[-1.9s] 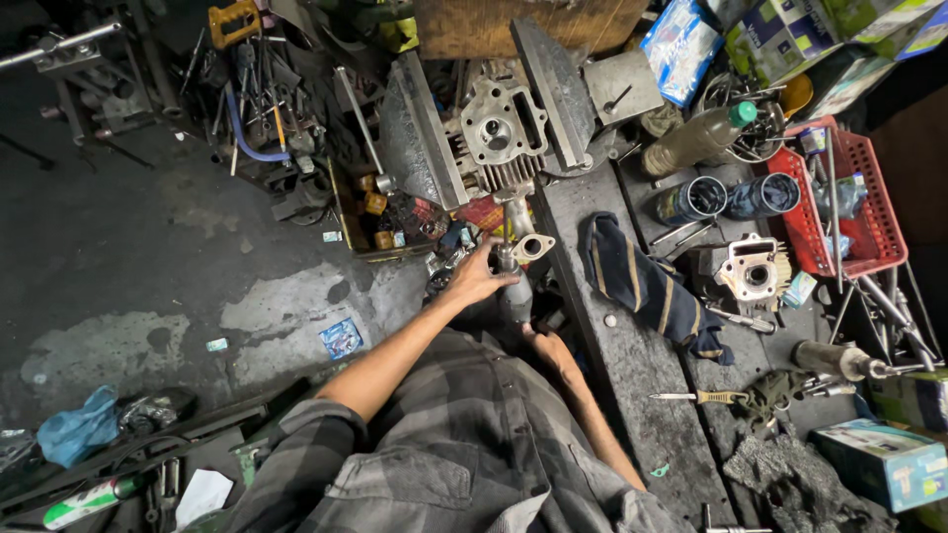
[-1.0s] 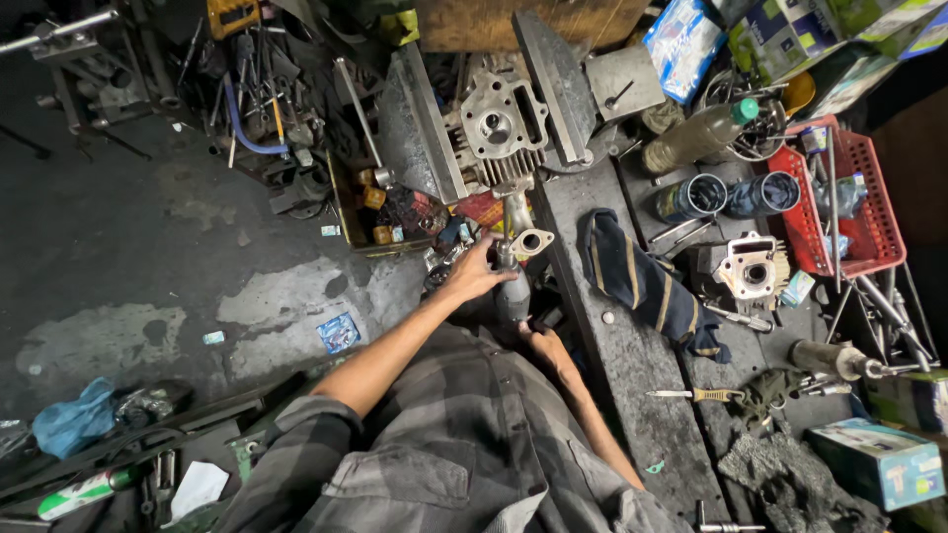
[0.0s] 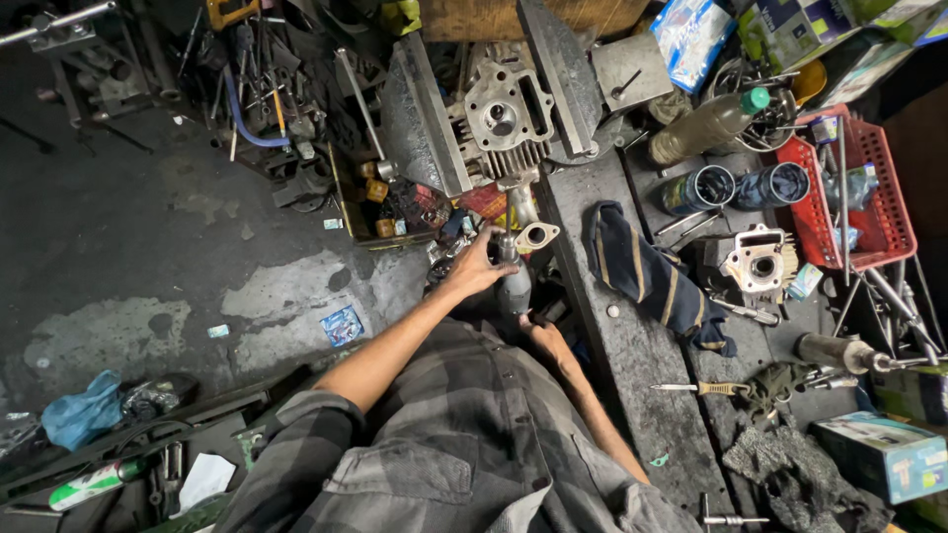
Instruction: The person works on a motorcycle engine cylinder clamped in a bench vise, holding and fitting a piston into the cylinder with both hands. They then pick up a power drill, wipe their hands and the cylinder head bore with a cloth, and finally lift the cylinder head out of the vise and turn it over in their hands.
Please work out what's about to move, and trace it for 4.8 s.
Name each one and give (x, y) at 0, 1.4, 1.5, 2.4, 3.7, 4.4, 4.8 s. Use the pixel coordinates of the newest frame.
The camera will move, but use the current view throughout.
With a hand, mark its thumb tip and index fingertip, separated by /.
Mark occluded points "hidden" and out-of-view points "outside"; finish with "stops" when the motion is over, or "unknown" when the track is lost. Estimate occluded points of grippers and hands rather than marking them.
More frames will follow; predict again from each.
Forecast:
grey power drill: (512, 287) (513, 289) (512, 290) (512, 291) (516, 290) (530, 296) (558, 336)
left hand: (517, 271)/(502, 233) (519, 270)/(504, 229) (518, 271)/(503, 230) (519, 268)/(502, 229) (520, 270)/(505, 240) (525, 268)/(511, 245) (533, 307)/(524, 269)
right hand: (520, 315)/(523, 312) (517, 311)/(506, 323) (515, 312)/(505, 316) (511, 311)/(501, 314) (518, 317)/(509, 318) (512, 316)/(522, 311) (511, 361)/(516, 349)

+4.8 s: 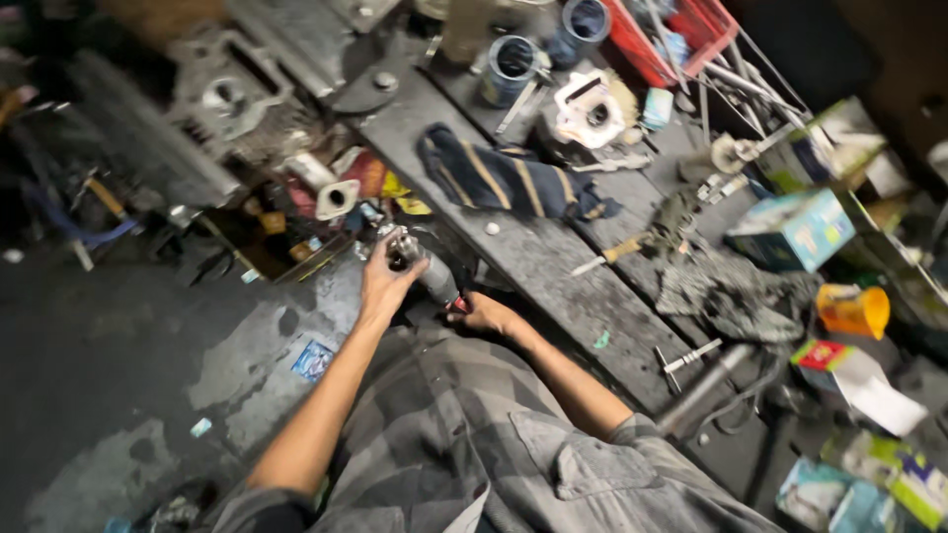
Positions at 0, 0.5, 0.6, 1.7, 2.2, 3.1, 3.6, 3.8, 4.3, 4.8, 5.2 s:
grey power drill: (437, 278) (560, 268) (590, 253) (581, 205) stops
left hand: (427, 261)/(402, 229) (372, 250)/(358, 237) (352, 232)/(326, 211) (342, 158)/(370, 161) (334, 154)/(362, 153) (341, 153)/(371, 161) (337, 184)/(356, 181) (330, 162)/(355, 162) (339, 154)/(365, 153) stops
right hand: (440, 319)/(444, 306) (552, 335)/(554, 328) (580, 311)/(578, 307) (367, 174)/(359, 177) (333, 162)/(328, 164) (320, 162)/(306, 171) (310, 154)/(293, 166) (325, 154)/(309, 164) (339, 171)/(322, 182) (342, 169)/(321, 181) (349, 165)/(334, 172)

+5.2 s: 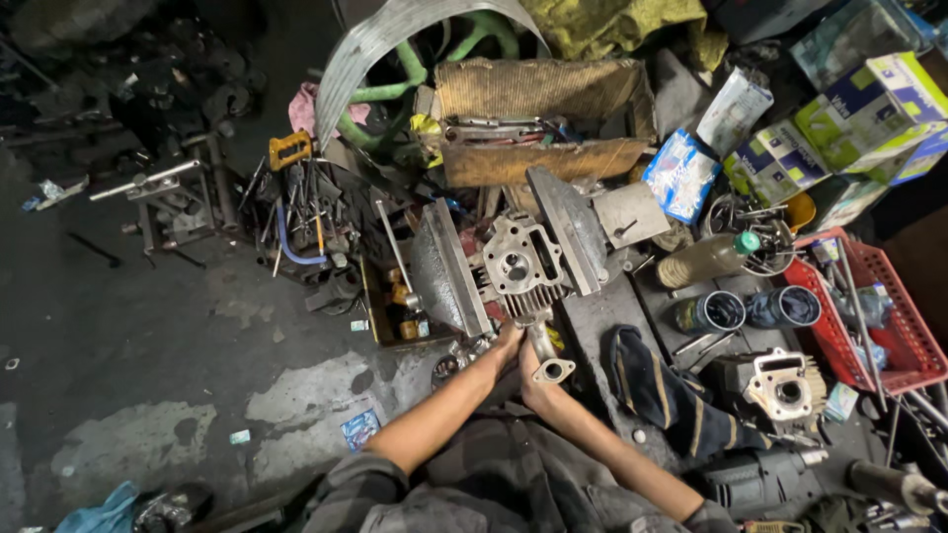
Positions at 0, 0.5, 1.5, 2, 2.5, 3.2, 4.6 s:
left hand: (527, 296)/(544, 303) (542, 306)/(558, 321) (521, 333)/(530, 343) (532, 344)/(532, 337) (528, 348)/(531, 341) (527, 331)/(539, 334) (456, 382)/(440, 387)
right hand: (531, 314)/(513, 311) (533, 316)/(518, 315) (533, 307)/(516, 303) (524, 318)/(508, 312) (532, 313)/(517, 311) (531, 349)/(526, 345) (493, 365)/(495, 348)

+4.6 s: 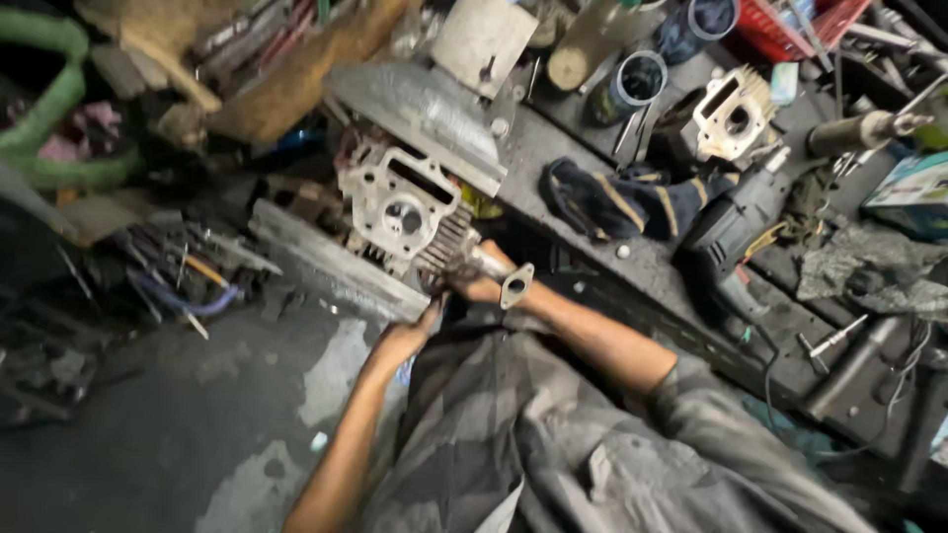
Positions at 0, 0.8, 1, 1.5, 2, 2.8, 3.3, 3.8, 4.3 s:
navy striped cloth: (625, 204) (625, 204) (625, 204) (625, 204) (625, 204) (625, 204) (605, 199) (725, 180) (717, 270)
steel engine valve: hidden hidden hidden hidden (398, 206) (290, 236) (268, 368) (314, 371) (407, 460)
left hand: (435, 306)/(425, 315) (450, 323)/(450, 316) (468, 319)/(466, 305) (479, 347)/(483, 340) (393, 224)/(393, 192) (206, 278)/(245, 268) (244, 360)/(254, 314) (306, 391)/(335, 335) (391, 490)/(413, 432)
right hand: (455, 278)/(445, 261) (528, 234)/(537, 234) (553, 169)/(562, 154) (542, 152)/(564, 112) (487, 198)/(453, 200) (517, 219)/(522, 194) (667, 189)/(683, 180) (835, 153)/(841, 147) (731, 299)/(709, 301)

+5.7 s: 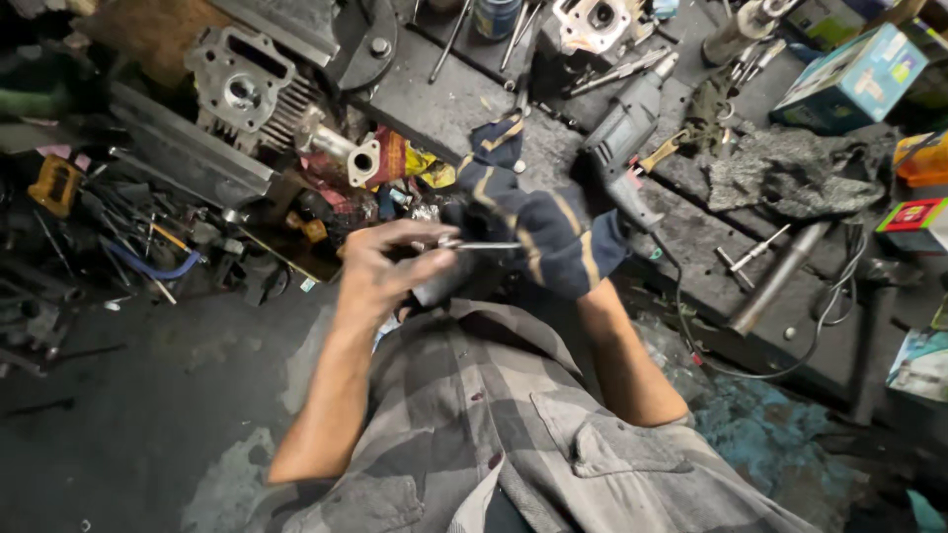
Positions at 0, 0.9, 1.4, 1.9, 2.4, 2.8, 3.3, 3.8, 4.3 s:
navy striped cloth: (548, 225) (485, 296) (490, 310) (506, 312) (616, 287) (583, 285) (612, 292) (540, 298) (525, 274)
steel engine valve: (480, 246) (491, 267) (495, 273) (508, 274) hidden hidden hidden (490, 252) (497, 286)
left hand: (444, 259)/(443, 235) (454, 268)/(466, 254) (460, 280)/(469, 261) (471, 282)/(481, 247) (473, 313)/(485, 297) (496, 297)/(510, 240) (464, 281)/(473, 246) (490, 285)/(475, 275) (464, 322)/(477, 322)
right hand: (517, 233)/(510, 205) (448, 267)/(483, 225) (451, 292)/(462, 251) (486, 287)/(494, 257) (657, 270)/(666, 240) (563, 262)/(570, 237) (613, 272)/(619, 250) (486, 286)/(482, 271) (494, 267)/(494, 245)

